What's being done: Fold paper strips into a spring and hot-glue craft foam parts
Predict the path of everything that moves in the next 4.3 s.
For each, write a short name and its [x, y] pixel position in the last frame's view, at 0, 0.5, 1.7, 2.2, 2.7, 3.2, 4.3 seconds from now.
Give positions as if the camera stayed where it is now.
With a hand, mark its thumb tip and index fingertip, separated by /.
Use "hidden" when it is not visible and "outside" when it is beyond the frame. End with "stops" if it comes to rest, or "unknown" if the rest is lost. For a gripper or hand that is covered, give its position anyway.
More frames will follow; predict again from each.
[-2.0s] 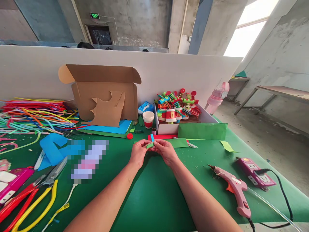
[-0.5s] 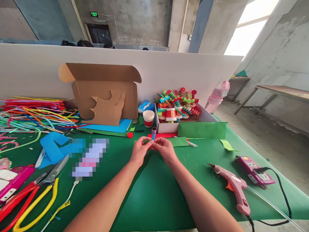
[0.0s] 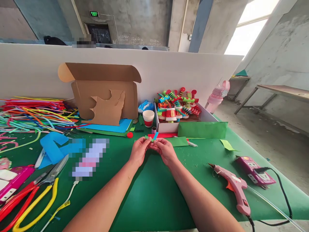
left hand: [153, 137]/[150, 140] [154, 139]/[150, 141] [157, 142]/[154, 142] stops

